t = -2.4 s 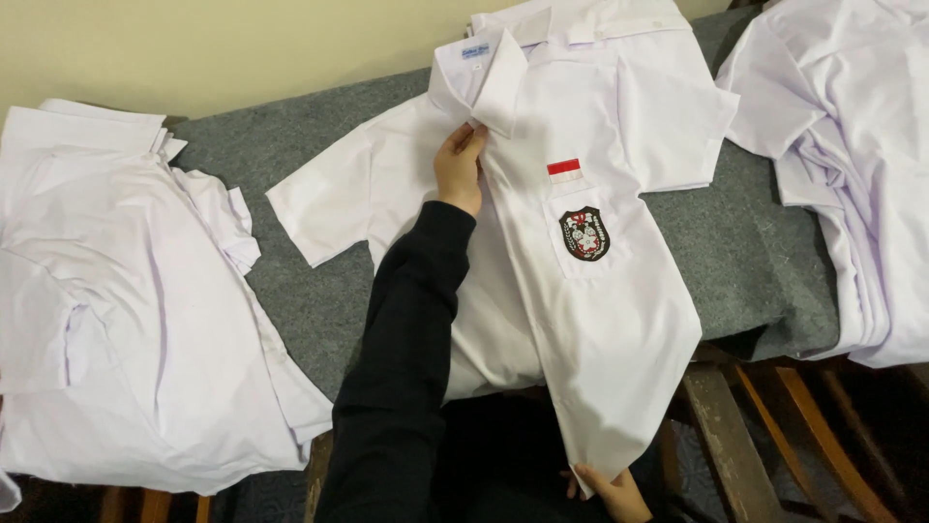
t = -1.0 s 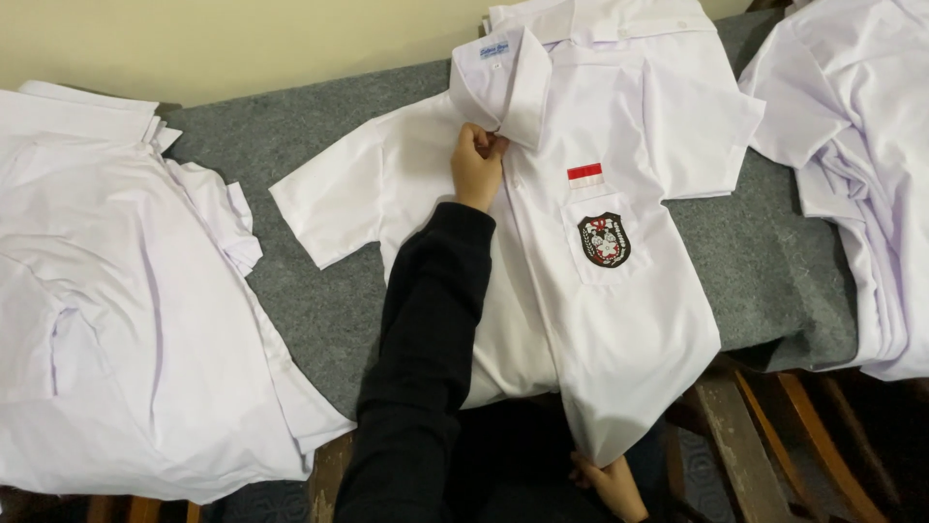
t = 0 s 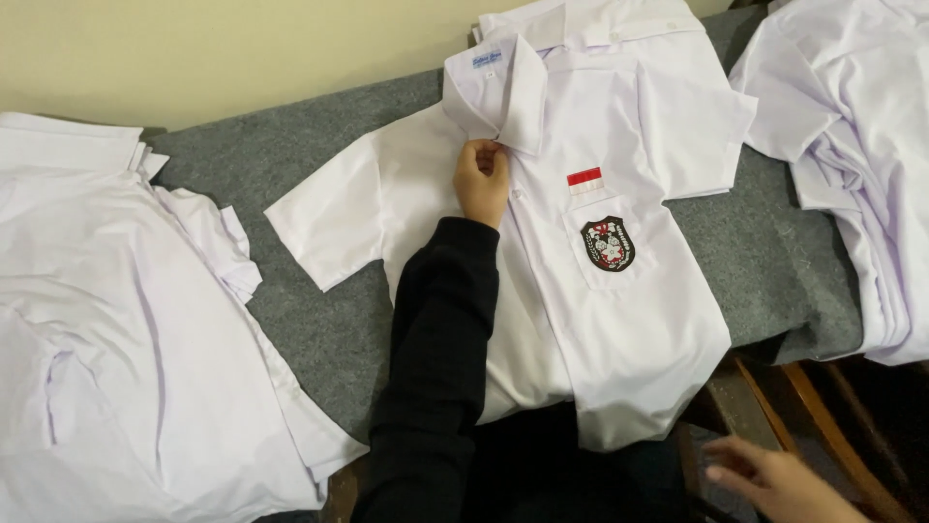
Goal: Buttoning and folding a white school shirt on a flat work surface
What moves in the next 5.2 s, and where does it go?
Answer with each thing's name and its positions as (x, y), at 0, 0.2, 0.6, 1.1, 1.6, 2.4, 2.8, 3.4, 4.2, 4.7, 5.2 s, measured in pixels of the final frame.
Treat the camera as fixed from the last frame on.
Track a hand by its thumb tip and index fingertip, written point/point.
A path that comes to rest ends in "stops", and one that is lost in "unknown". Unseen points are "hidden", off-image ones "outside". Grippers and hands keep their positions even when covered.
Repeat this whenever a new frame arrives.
white school shirt with badge and flag patch: (536, 261) (535, 260) (532, 258) (541, 243) (538, 245) (537, 249) (542, 246) (551, 223) (560, 234) (542, 231) (541, 230)
left hand: (498, 154)/(496, 150) (499, 159)/(498, 149) (500, 153)/(495, 145) (504, 139)/(499, 120) (532, 160)/(500, 124) (413, 211)/(394, 236) (393, 241)/(379, 247) (405, 212)/(372, 210) (584, 393)/(582, 379) (517, 161)/(512, 171) (517, 159)/(508, 164)
right hand: (713, 474)/(702, 457) (740, 358)/(728, 333) (653, 112)/(667, 78) (630, 19)/(666, 5) (653, 53)/(683, 11) (680, 190)/(668, 203) (684, 176)/(681, 185) (668, 154)/(681, 159) (599, 351)/(616, 358) (572, 369)/(579, 362) (565, 367)/(578, 366)

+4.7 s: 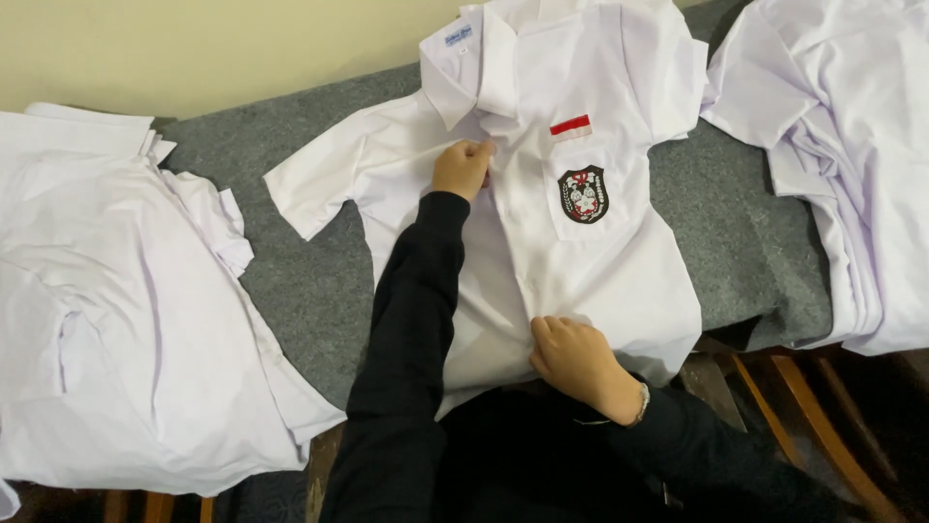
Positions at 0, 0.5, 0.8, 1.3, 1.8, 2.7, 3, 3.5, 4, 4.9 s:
left hand: (491, 147)/(488, 158) (492, 146)/(484, 151) (491, 146)/(483, 148) (483, 157)/(488, 151) (492, 182)/(487, 177) (513, 199)/(508, 197) (511, 202)/(501, 204) (511, 208)/(514, 208) (511, 199)/(512, 199) (512, 198)/(513, 198)
right hand: (537, 348)/(544, 341) (531, 345)/(543, 344) (523, 312)/(531, 293) (484, 224)/(495, 202) (516, 206)/(526, 198) (520, 204)/(527, 197) (524, 199)/(530, 196) (516, 190)/(524, 182) (523, 200)/(530, 177) (524, 195)/(540, 173)

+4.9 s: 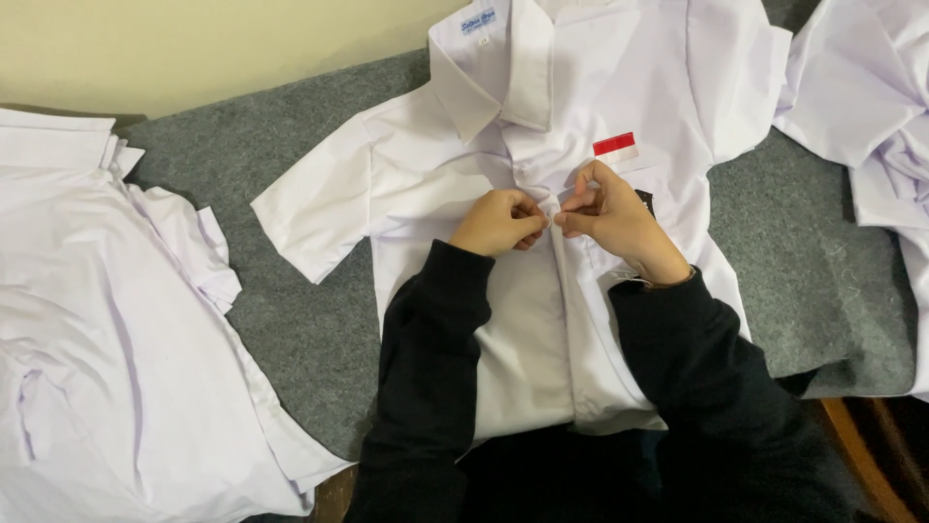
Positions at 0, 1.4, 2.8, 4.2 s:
left hand: (542, 225)/(542, 222) (547, 215)/(539, 214) (539, 220)/(527, 205) (539, 218)/(546, 213)
right hand: (556, 221)/(576, 195) (550, 234)/(554, 198) (547, 234)/(556, 207) (546, 232)/(551, 216)

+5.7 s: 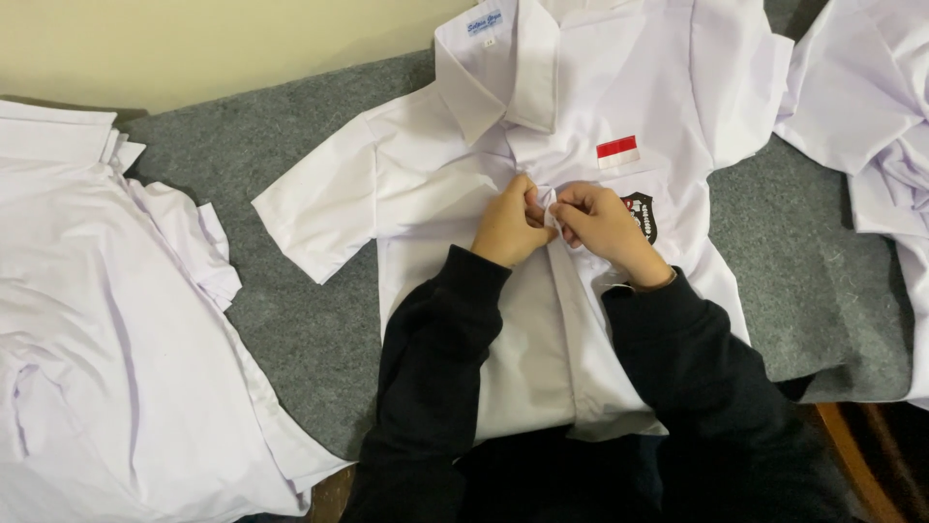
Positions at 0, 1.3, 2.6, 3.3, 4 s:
left hand: (556, 232)/(533, 206) (551, 230)/(530, 197) (548, 231)/(535, 198) (546, 217)/(527, 192) (543, 204)/(531, 187)
right hand: (555, 208)/(555, 216) (557, 204)/(558, 212) (555, 207)/(557, 215) (558, 219)/(554, 213) (541, 236)/(552, 205)

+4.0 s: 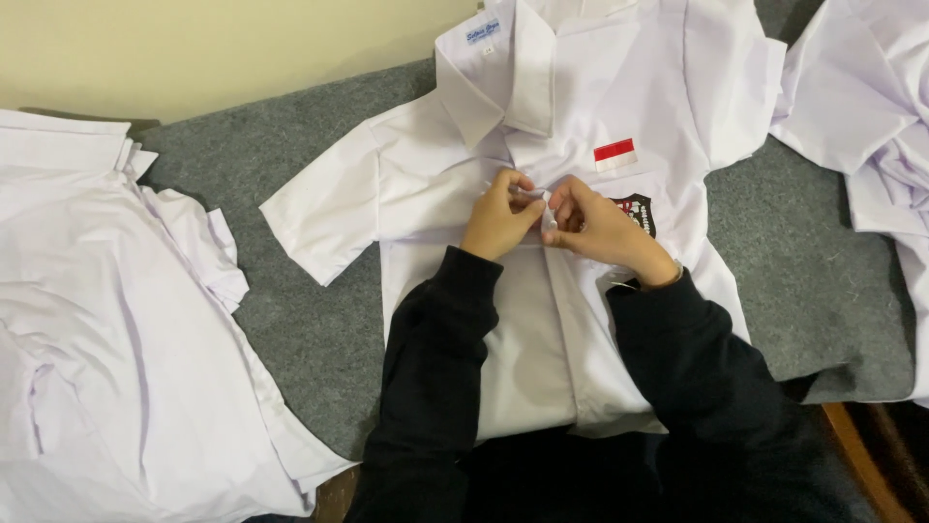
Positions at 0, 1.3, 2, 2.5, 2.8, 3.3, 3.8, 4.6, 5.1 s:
white school shirt with badge and flag patch: (552, 244) (547, 239) (543, 256) (545, 248) (543, 246) (549, 244) (551, 251) (568, 273) (545, 259)
left hand: (543, 208)/(531, 191) (530, 204)/(530, 199) (522, 202)/(523, 185) (530, 218)/(522, 176) (511, 204)/(505, 208) (543, 231)/(524, 207) (683, 181)/(699, 199) (638, 222)/(652, 200) (418, 268)/(397, 283)
right hand: (541, 239)/(552, 209) (573, 449)/(588, 400) (588, 484)/(590, 459) (572, 464)/(570, 447) (622, 443)/(614, 421) (658, 474)/(676, 460) (741, 438)/(769, 411) (754, 429)/(819, 413) (716, 224)/(747, 200)

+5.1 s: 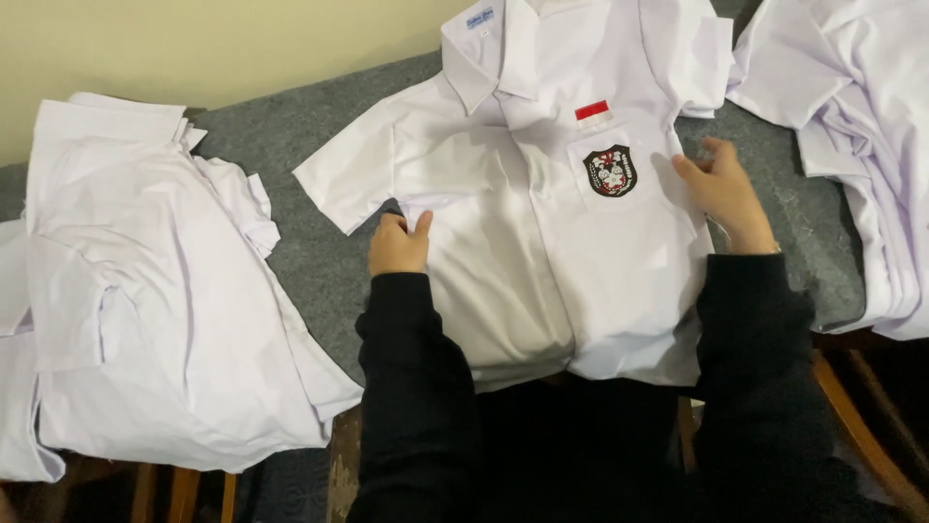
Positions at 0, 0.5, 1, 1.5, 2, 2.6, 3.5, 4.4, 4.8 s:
white school shirt with badge and flag patch: (536, 200) (553, 152) (544, 141) (540, 146) stops
left hand: (425, 216)/(407, 232) (371, 129)/(365, 143) (398, 120)/(391, 132) (530, 157)/(517, 165) (529, 180)/(523, 174) (535, 172)/(529, 174) (533, 173)/(529, 175) (531, 174)/(530, 174) (546, 169)/(535, 168)
right hand: (679, 158)/(708, 143) (721, 48)/(717, 64) (658, 58)/(665, 76) (553, 148)/(579, 128) (550, 173)/(551, 167) (550, 172)/(548, 169) (545, 169)/(541, 164) (553, 170)/(543, 169) (543, 175)/(545, 170)

